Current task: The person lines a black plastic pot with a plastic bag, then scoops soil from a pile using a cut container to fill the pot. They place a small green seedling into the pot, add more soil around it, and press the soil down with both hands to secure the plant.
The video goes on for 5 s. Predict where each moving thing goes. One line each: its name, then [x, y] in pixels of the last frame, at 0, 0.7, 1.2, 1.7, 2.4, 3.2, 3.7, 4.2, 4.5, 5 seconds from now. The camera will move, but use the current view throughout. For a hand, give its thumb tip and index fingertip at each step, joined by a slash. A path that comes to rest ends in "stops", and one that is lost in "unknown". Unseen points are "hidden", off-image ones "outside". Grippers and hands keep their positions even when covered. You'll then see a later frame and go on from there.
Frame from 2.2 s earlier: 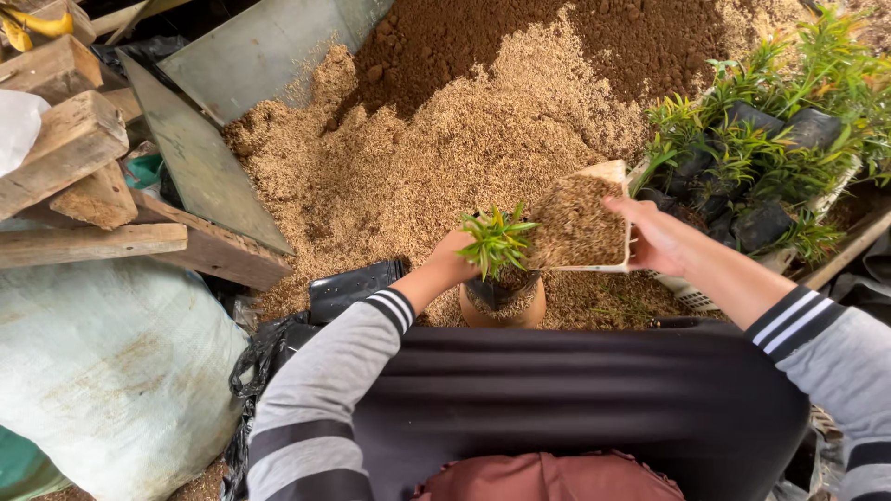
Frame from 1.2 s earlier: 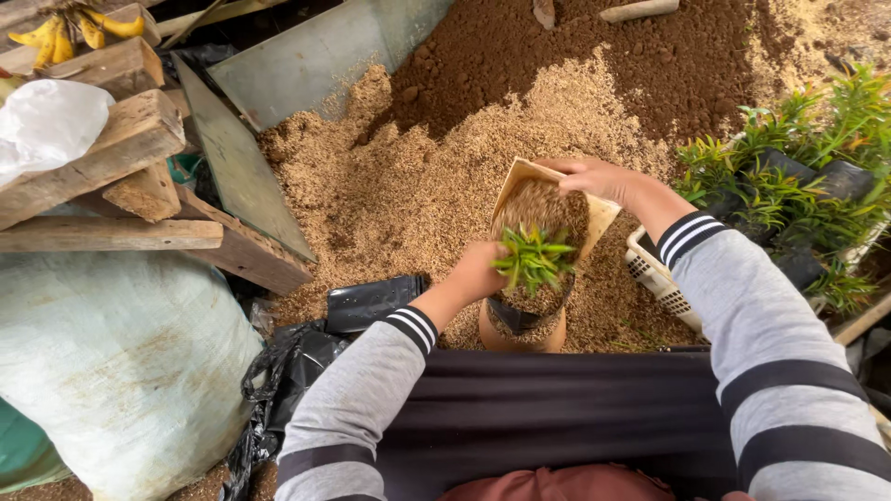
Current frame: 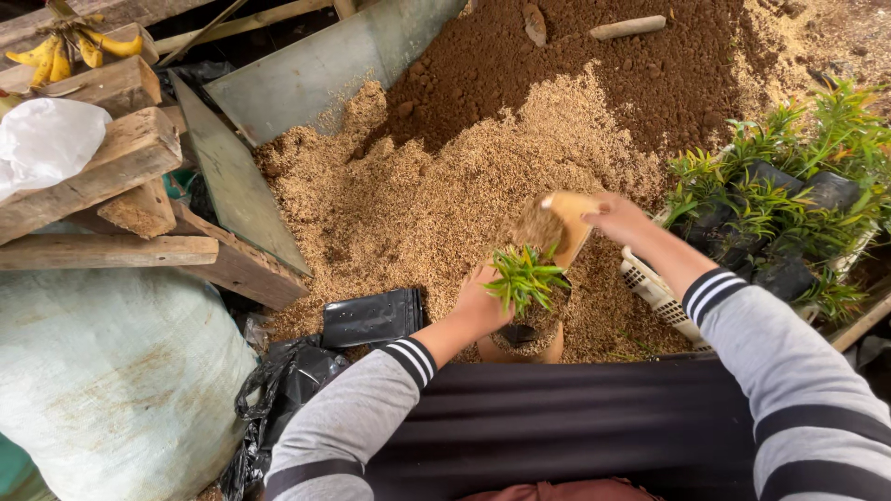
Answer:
black plastic bag pot with green seedling: [526, 301] [523, 289] [525, 309] [518, 306] [520, 300] [517, 302] [518, 292] [520, 294] [524, 285] [523, 279]
left hand: [515, 297]/[516, 281] [530, 269]/[529, 258] [524, 320]/[524, 278] [526, 327]/[506, 287] [493, 270]/[480, 277] [482, 274]/[467, 292] [481, 277]/[462, 301] [482, 269]/[464, 299] [483, 279]/[475, 309] [484, 283]/[475, 308]
right hand: [579, 218]/[580, 205] [515, 338]/[491, 316] [557, 303]/[536, 281] [537, 300]/[515, 265] [564, 295]/[573, 316] [557, 292]/[575, 307] [561, 285]/[568, 296] [553, 278]/[567, 291] [555, 277]/[558, 266] [561, 264]/[577, 268]

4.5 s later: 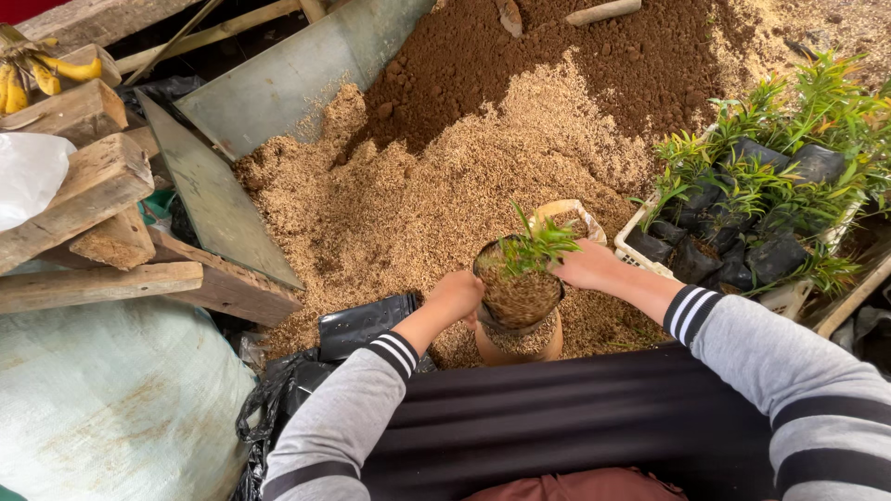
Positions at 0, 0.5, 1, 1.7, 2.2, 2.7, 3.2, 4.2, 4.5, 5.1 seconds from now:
black plastic bag pot with green seedling: [519, 281] [518, 276] [515, 283] [510, 286] [512, 285] [516, 300] [520, 287] [515, 300] [514, 291] [506, 302]
left hand: [477, 279]/[472, 310] [479, 283]/[472, 309] [473, 284]/[463, 306] [469, 283]/[464, 298] [470, 277]/[472, 292] [478, 291]/[470, 314] [480, 291]/[472, 314] [500, 282]/[496, 281] [511, 267]/[511, 255] [519, 331]/[503, 292]
right hand: [550, 271]/[552, 260] [555, 257]/[571, 260] [556, 271]/[582, 285] [552, 275]/[571, 291] [545, 287]/[566, 306] [554, 276]/[574, 291] [563, 270]/[580, 281] [534, 289]/[512, 271] [521, 314]/[493, 300] [525, 291]/[514, 286]

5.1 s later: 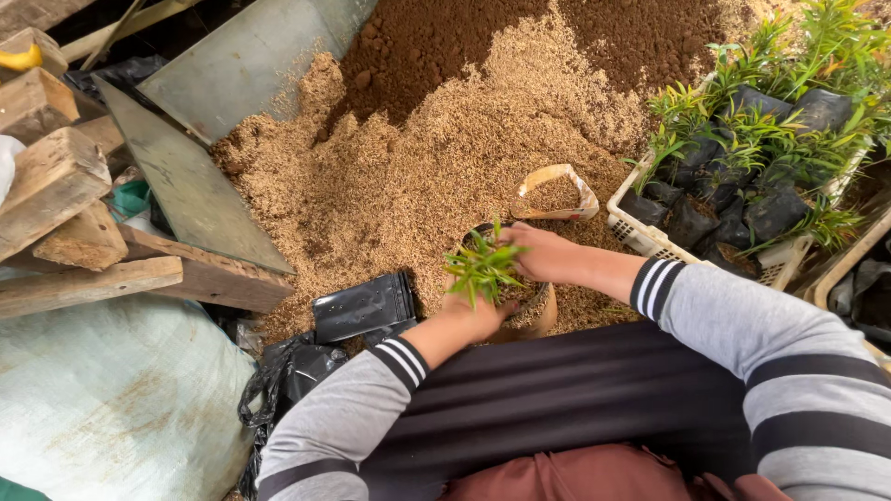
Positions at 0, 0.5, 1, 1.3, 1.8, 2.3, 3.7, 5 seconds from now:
left hand: [513, 304]/[496, 265] [515, 324]/[497, 284] [488, 264]/[490, 266] [490, 252]/[488, 250] [463, 274]/[458, 288] [461, 280]/[457, 298] [470, 280]/[461, 293] [480, 277]/[483, 264]
right hand: [517, 263]/[506, 258] [540, 275]/[531, 272] [538, 273]/[530, 268] [546, 261]/[536, 257] [540, 243]/[568, 265] [546, 239]/[556, 245] [543, 249]/[563, 256] [519, 241]/[517, 240]

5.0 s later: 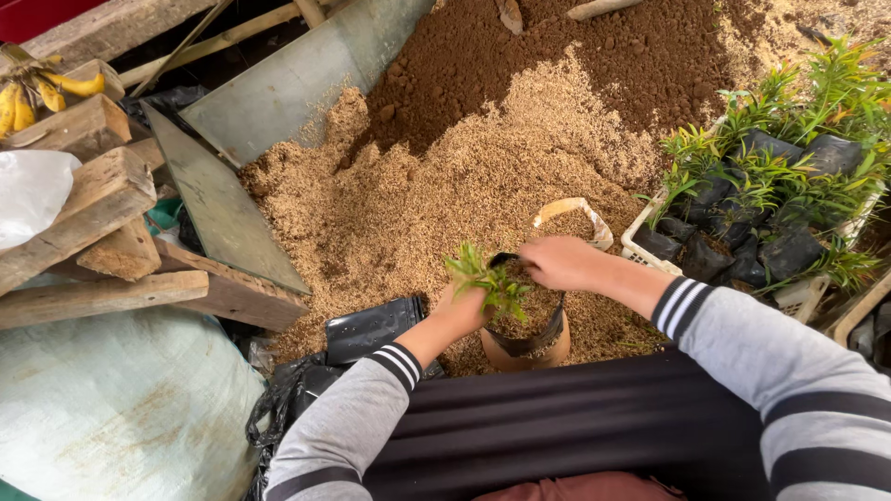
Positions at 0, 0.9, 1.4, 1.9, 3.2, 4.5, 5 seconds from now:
cut plastic container scoop: [574, 223] [574, 223] [566, 227] [561, 243] [571, 213] [559, 221] [559, 230]
black plastic bag pot with green seedling: [519, 302] [523, 301] [527, 316] [519, 327] [519, 327] [521, 307] [519, 301]
left hand: [493, 304]/[496, 291] [519, 314]/[529, 292] [499, 327]/[510, 311] [470, 283]/[480, 285] [486, 245]/[485, 230] [484, 281]/[494, 263] [524, 341]/[502, 294]
right hand: [533, 269]/[531, 269] [541, 307]/[535, 299] [577, 236]/[593, 252] [582, 244]/[588, 250] [592, 214]/[591, 215] [533, 245]/[521, 249] [554, 316]/[533, 295]

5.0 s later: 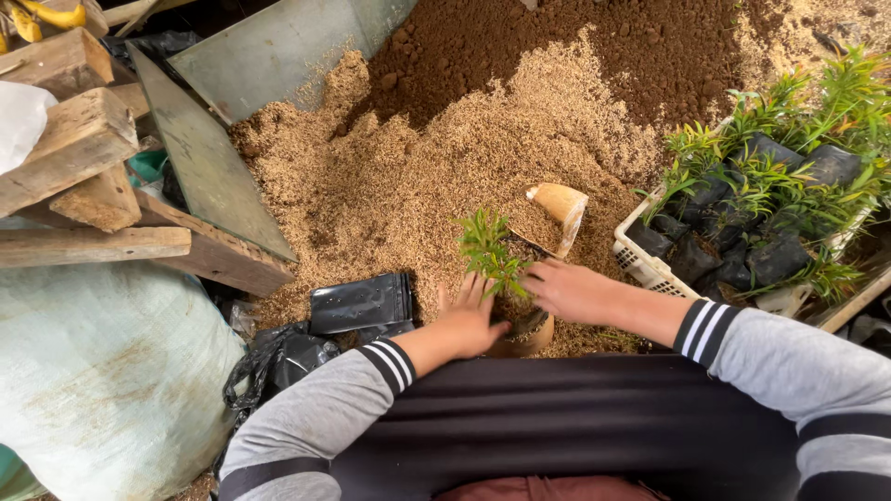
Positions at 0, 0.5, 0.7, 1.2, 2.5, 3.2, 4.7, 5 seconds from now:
left hand: [508, 325]/[490, 277] [522, 330]/[503, 287] [501, 301]/[490, 269] [504, 330]/[490, 288] [464, 266]/[465, 273] [467, 274]/[454, 298] [467, 279]/[449, 307] [470, 277]/[461, 301]
right hand: [540, 303]/[521, 280] [521, 269]/[508, 250] [528, 267]/[514, 261] [541, 302]/[527, 291] [544, 276]/[561, 290] [549, 267]/[545, 267] [547, 257]/[558, 257] [548, 256]/[552, 255]

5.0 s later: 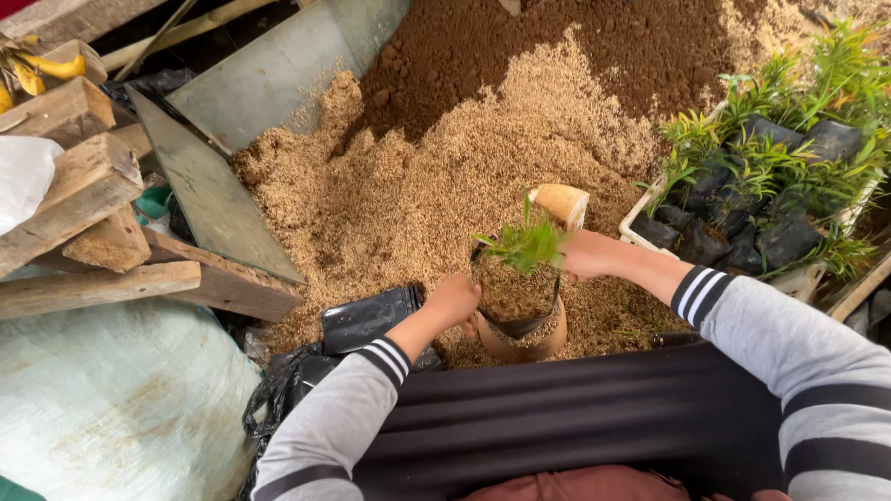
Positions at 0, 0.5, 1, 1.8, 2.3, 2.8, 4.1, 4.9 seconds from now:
cut plastic container scoop: [558, 212] [558, 212] [558, 212] [558, 212] [558, 212] [558, 212] [548, 236] [575, 194]
black plastic bag pot with green seedling: [517, 283] [519, 279] [518, 283] [521, 285] [520, 299] [517, 299] [519, 340] [511, 292]
left hand: [479, 285]/[471, 309] [477, 284]/[469, 306] [478, 291]/[461, 307] [492, 286]/[481, 280] [501, 316]/[508, 313] [512, 331]/[513, 298] [511, 235]/[499, 236] [465, 258]/[478, 242]
right hand: [555, 257]/[559, 255] [558, 261]/[575, 267] [555, 269]/[581, 282] [548, 255]/[549, 253] [536, 291]/[533, 289] [539, 301]/[532, 289] [561, 242]/[577, 232] [589, 180]/[591, 174]

